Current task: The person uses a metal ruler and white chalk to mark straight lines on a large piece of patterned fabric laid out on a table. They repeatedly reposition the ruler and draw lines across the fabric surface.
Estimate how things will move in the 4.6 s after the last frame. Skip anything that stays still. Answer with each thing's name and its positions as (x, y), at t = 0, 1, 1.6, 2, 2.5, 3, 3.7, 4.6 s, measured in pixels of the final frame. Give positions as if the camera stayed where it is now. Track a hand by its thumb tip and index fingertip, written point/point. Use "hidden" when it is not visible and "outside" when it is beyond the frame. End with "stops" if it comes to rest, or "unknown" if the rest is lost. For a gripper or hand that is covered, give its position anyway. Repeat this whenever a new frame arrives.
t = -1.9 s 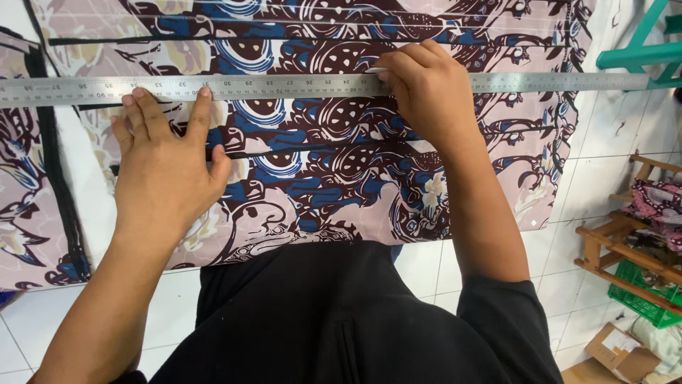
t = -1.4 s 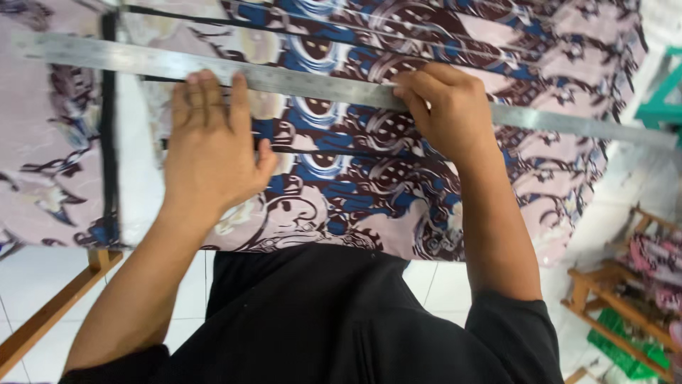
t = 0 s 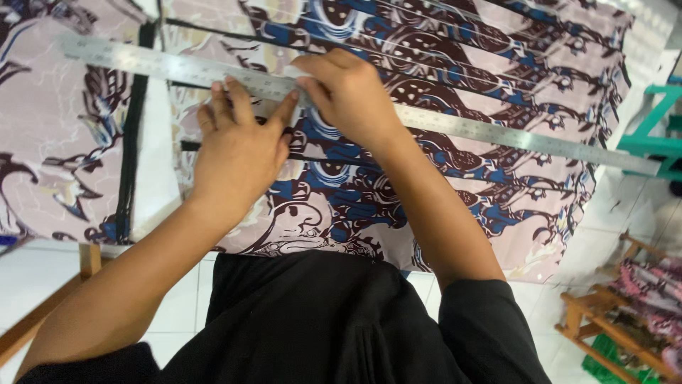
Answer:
long metal ruler: (403, 115) (423, 122) (424, 122) (471, 127) (458, 126) (443, 140) (449, 147) (445, 146)
white tailor's chalk: (295, 73) (526, 132) (560, 140) (584, 145) (547, 139) (539, 161) stops
left hand: (287, 136)/(291, 90) (263, 150)/(252, 97) (278, 150)/(265, 99) (283, 105)/(277, 82) (293, 102)/(292, 84) (261, 124)/(276, 124) (243, 132)/(261, 127) (241, 129)/(252, 125)
right hand: (302, 82)/(297, 66) (533, 137)/(533, 129) unknown

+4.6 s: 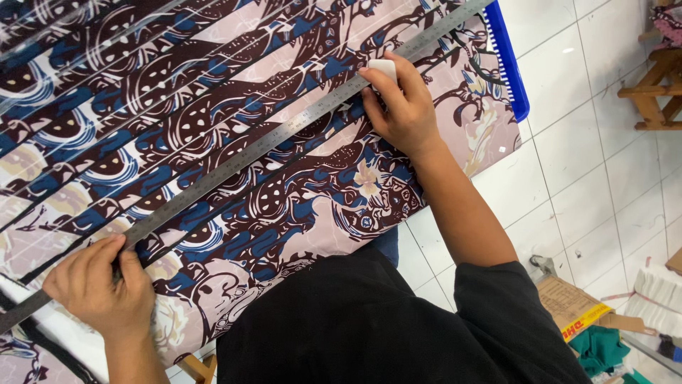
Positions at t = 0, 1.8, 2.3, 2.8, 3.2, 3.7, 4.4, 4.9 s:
long metal ruler: (282, 132) (271, 146) (276, 143) (281, 147) (279, 143) (272, 150) (253, 156) (253, 156)
white tailor's chalk: (382, 70) (387, 64) (388, 65) (391, 70) (390, 62) (377, 69) (240, 97) (210, 108)
small white paper template: hidden hidden hidden hidden (215, 121) (219, 126) (213, 129) (195, 136)
right hand: (367, 87)/(366, 69) (375, 92)/(369, 64) (375, 92)/(370, 64) (377, 95)/(372, 67) (377, 90)/(371, 64) (350, 111)/(356, 71) (254, 102)/(246, 90) (221, 104)/(213, 99)

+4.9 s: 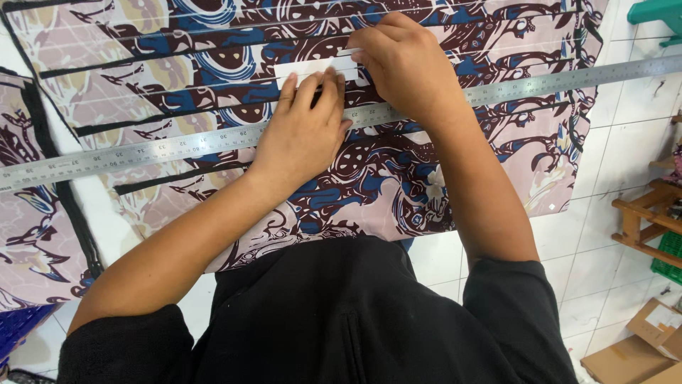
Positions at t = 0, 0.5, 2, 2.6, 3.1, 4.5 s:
long metal ruler: (362, 115) (362, 115) (359, 108) (326, 89) (329, 75) (384, 75)
white tailor's chalk: (350, 52) (316, 53) (481, 85) (494, 63) (504, 46) (488, 53)
left hand: (348, 124)/(337, 77) (346, 128)/(334, 85) (270, 15)/(248, 21) (243, 160)/(211, 121) (244, 146)/(200, 101) (252, 157)/(202, 111)
right hand: (361, 54)/(358, 45) (323, 58)/(321, 47) (443, 108)/(470, 82) (447, 91)/(480, 65) (453, 73)/(489, 50) (457, 76)/(481, 50)

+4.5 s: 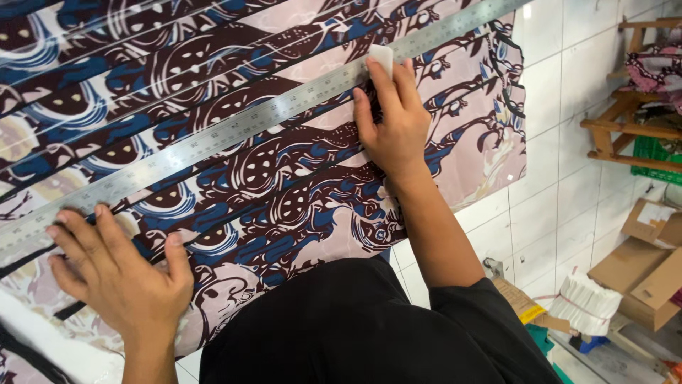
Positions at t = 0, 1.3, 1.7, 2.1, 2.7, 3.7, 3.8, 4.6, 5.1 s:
long metal ruler: (288, 106) (293, 104) (261, 114) (219, 130) (203, 137) (212, 130) (209, 132) (168, 152) (160, 163)
white tailor's chalk: (380, 59) (381, 59) (375, 57) (373, 57) (370, 60) (224, 126) (193, 128) (137, 157) outside
left hand: (175, 236)/(100, 209) (181, 231)/(106, 209) (173, 227)/(100, 204) (166, 229)/(93, 204) (165, 231)/(92, 206) (175, 230)/(114, 195) (177, 229)/(117, 195) (176, 228)/(111, 202) (162, 248)/(74, 229)
right hand: (359, 89)/(371, 60) (357, 92)/(370, 59) (352, 90)/(362, 58) (352, 92)/(361, 62) (352, 94)/(360, 65) (242, 126)/(236, 111) (208, 126)/(198, 117) (150, 153)/(143, 150) outside

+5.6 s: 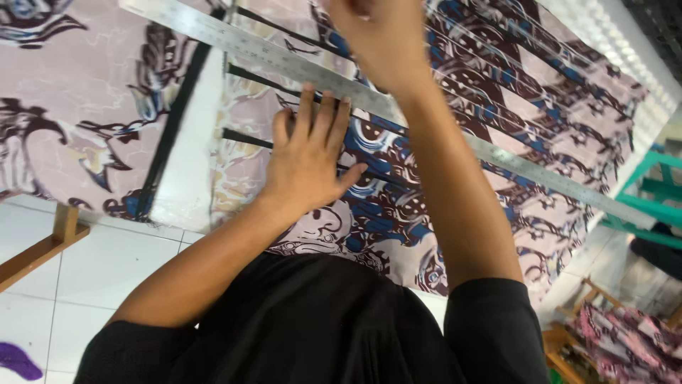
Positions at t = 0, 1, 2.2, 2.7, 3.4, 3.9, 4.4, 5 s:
long metal ruler: (389, 109) (529, 163) (506, 160) (489, 141) (465, 211) (443, 192) (420, 183) (416, 185)
white tailor's chalk: (358, 77) (474, 123) (647, 236) (626, 243) (604, 252) (537, 242) (531, 238) (536, 244)
left hand: (362, 165)/(342, 98) (385, 166)/(395, 106) (367, 154)/(377, 100) (368, 116)/(376, 86) (367, 199)/(385, 171) (318, 197)/(320, 175) (318, 193)/(315, 158) (298, 184)/(294, 154)
right hand: outside (475, 130)/(484, 117) (642, 224)/(651, 223) unknown

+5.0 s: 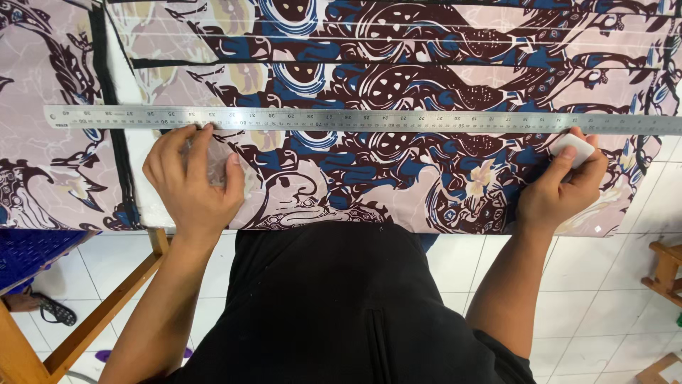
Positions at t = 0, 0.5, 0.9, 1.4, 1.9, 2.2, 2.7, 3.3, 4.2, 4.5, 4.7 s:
long metal ruler: (368, 121) (367, 115) (363, 113) (351, 115) (342, 115) (337, 114) (423, 113) (446, 117) (451, 122) (449, 121) (444, 119)
white tailor's chalk: (572, 148) (575, 144) (584, 136) (582, 136) (582, 135) (580, 136) (597, 143) (561, 122) (557, 128) stops
left hand: (231, 159)/(209, 130) (235, 158)/(209, 124) (233, 159)/(204, 124) (230, 160)/(199, 126) (230, 160)/(201, 125) (229, 159)/(199, 124) (235, 159)/(210, 125) (238, 167)/(215, 135) (245, 173)/(215, 144) (248, 173)/(220, 142) (248, 168)/(222, 139)
right hand: (572, 147)/(577, 137) (578, 145)/(578, 133) (583, 139)/(583, 129) (583, 137)/(584, 127) (582, 136)/(582, 130) (582, 138)/(581, 131) (595, 144)/(609, 127) (565, 127)/(575, 110) (560, 129)/(563, 119) (558, 126)/(561, 116) (559, 125)/(563, 112)

